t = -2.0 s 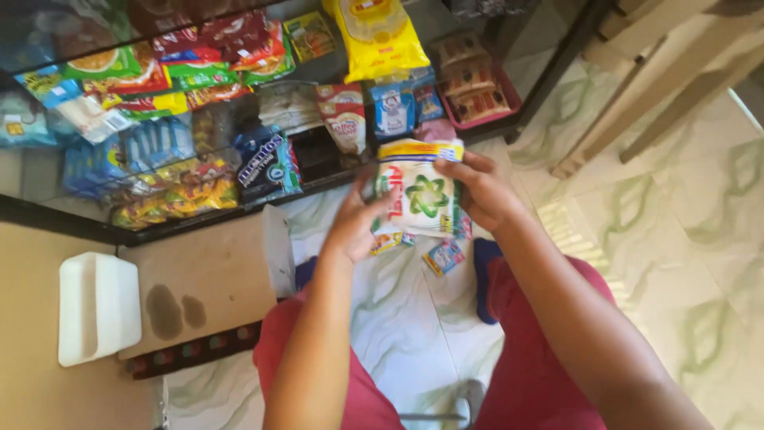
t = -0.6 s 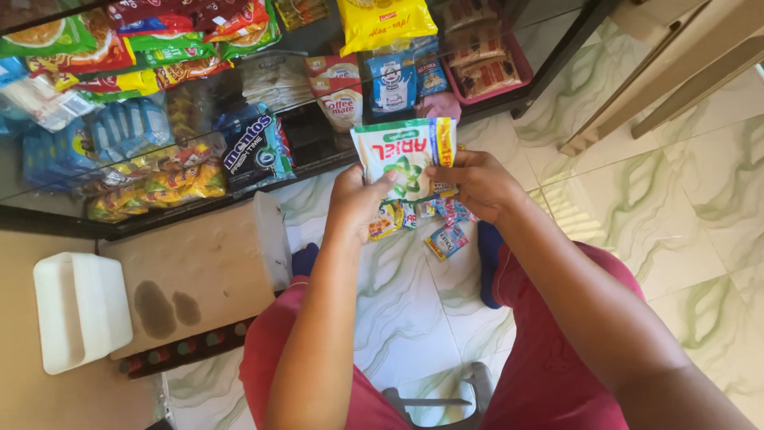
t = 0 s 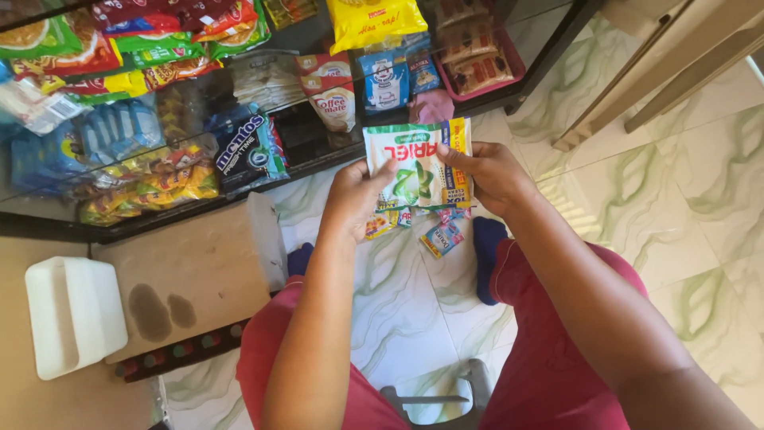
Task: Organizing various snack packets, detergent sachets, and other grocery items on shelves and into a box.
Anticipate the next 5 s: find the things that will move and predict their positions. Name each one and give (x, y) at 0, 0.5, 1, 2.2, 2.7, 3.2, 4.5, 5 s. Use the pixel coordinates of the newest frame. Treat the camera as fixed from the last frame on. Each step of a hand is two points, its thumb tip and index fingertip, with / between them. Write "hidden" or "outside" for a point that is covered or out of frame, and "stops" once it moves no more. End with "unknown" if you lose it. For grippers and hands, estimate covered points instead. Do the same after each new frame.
white-green Ariel detergent sachets: (418, 165) (418, 175) (421, 165) (440, 186) (430, 159) (434, 150) hidden hidden
left hand: (395, 162)/(400, 162) (392, 157)/(400, 157) (413, 196)/(402, 156) (407, 181)/(407, 172) (400, 174)/(397, 163) (391, 151)/(382, 128) unknown
right hand: (444, 149)/(436, 155) (436, 158)/(430, 151) (448, 181)/(442, 149) (458, 151)/(452, 155) (457, 167)/(454, 153) (480, 142)/(472, 132) unknown

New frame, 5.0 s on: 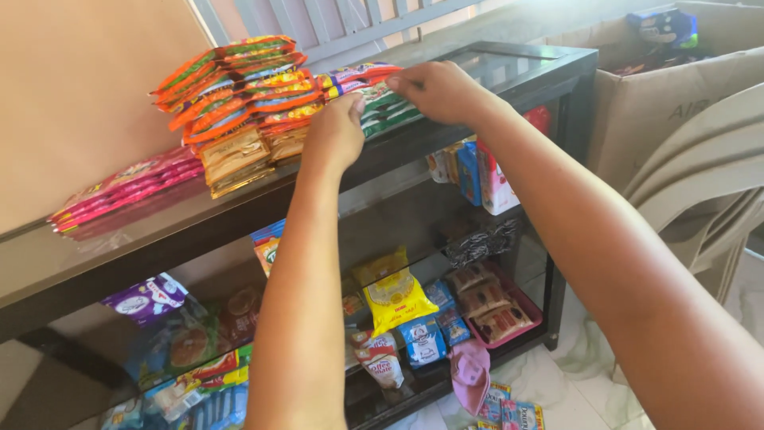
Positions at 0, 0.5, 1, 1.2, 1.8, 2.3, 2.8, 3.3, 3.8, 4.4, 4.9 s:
white-green Ariel detergent sachets: (419, 428) (419, 428) (419, 428) (419, 428) (430, 394) (424, 396) (411, 404) (375, 399) (350, 371) (347, 372) (355, 375)
left hand: (359, 101)/(359, 93) (352, 154)/(324, 124) (400, 303)/(393, 296) (411, 373)/(408, 371) (444, 423)/(446, 422) (446, 408)/(449, 414) (429, 414)/(430, 409) (412, 396)/(409, 387) (399, 381)/(398, 375) (394, 376)/(394, 373) (383, 368)/(394, 368)
right hand: (390, 87)/(396, 87) (412, 109)/(412, 86) (434, 297)/(437, 302) (446, 354)/(440, 354) (459, 427)/(464, 416) (449, 429)/(449, 424) (448, 400)/(449, 401) (433, 388)/(425, 374) (413, 379)/(415, 367) (413, 370)/(413, 364) (419, 354)/(419, 353)

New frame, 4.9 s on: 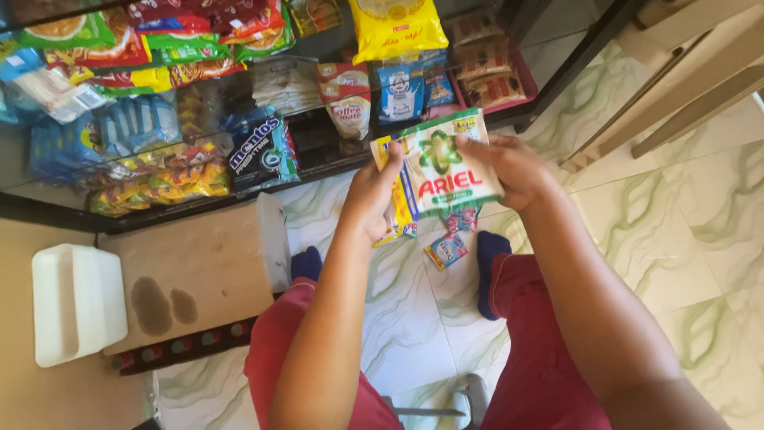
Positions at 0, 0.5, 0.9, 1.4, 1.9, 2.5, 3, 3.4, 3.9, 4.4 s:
white-green Ariel detergent sachets: (439, 166) (425, 161) (426, 158) (426, 167) outside hidden hidden hidden hidden hidden
white-green Ariel detergent sachets: (409, 228) (409, 228) (409, 228) (409, 228) (409, 228) (409, 228) (409, 228) (409, 228) (409, 228) (387, 204)
left hand: (404, 153)/(413, 155) (425, 180)/(407, 152) (414, 174)/(409, 163) (418, 180)/(410, 163) (505, 25)/outside unknown
right hand: (458, 145)/(452, 144) (448, 161)/(442, 148) (448, 155)/(443, 145) (466, 160)/(468, 151) (691, 1)/outside unknown

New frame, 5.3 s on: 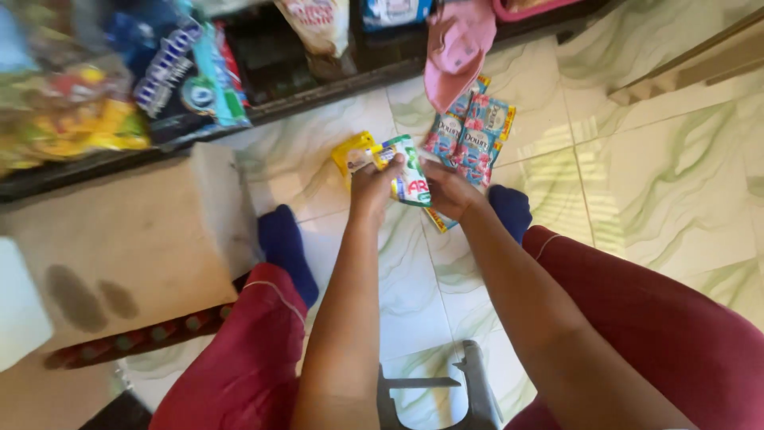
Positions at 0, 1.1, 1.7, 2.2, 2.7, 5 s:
white-green Ariel detergent sachets: (399, 172) (414, 117) (426, 116) (432, 121) (433, 129) hidden
left hand: (402, 158)/(402, 162) (409, 145)/(404, 126) (414, 137)/(410, 112) (392, 101)/(400, 93) (387, 97)/(402, 97) unknown
right hand: (422, 159)/(408, 156) (442, 106)/(434, 95) (452, 86)/(444, 86) (467, 75)/(455, 80) (473, 65)/(458, 77) unknown

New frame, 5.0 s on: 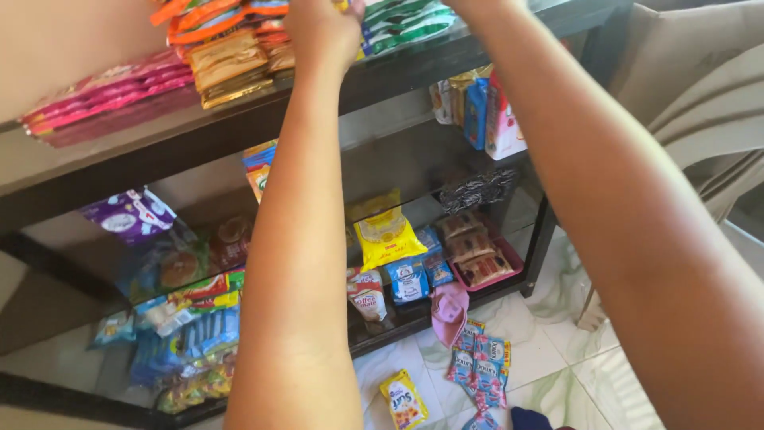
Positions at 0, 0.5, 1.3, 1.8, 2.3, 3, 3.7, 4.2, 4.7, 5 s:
white-green Ariel detergent sachets: (400, 6) (383, 5) hidden hidden hidden hidden hidden hidden hidden hidden
stack of yellow Surf sachets: (403, 399) (403, 399) (403, 399) (403, 399) (355, 354) (356, 363) (365, 362) (370, 363) (380, 371) (381, 371)
left hand: (358, 1)/outside (331, 12)/(317, 8) (389, 329)/(390, 334) (396, 395)/(380, 402) (409, 391)/(413, 391) (390, 387)/(392, 395) (398, 380)/(391, 385) (391, 375)/(386, 386) (396, 381)/(400, 384) (400, 379)/(396, 375)

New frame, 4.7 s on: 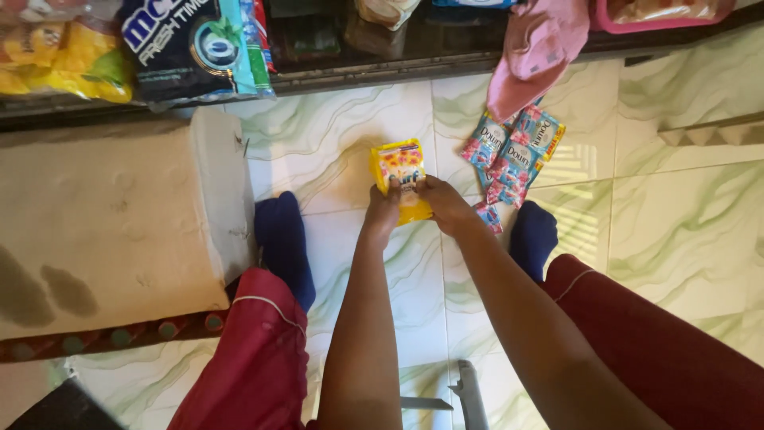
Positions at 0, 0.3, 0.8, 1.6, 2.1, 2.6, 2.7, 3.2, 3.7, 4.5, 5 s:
stack of yellow Surf sachets: (401, 179) (416, 181) (669, 289) hidden hidden hidden hidden hidden hidden hidden hidden
blue-pink Downy sachets: (514, 150) (514, 150) (514, 150) (514, 150) (514, 150) (514, 150) (514, 150) (514, 150) (514, 150) (480, 161) (478, 156)
left hand: (395, 176)/(395, 179) (412, 186)/(401, 171) (620, 262)/(590, 225) unknown
right hand: (416, 182)/(407, 182) (437, 196)/(428, 187) (739, 316)/(672, 285) unknown

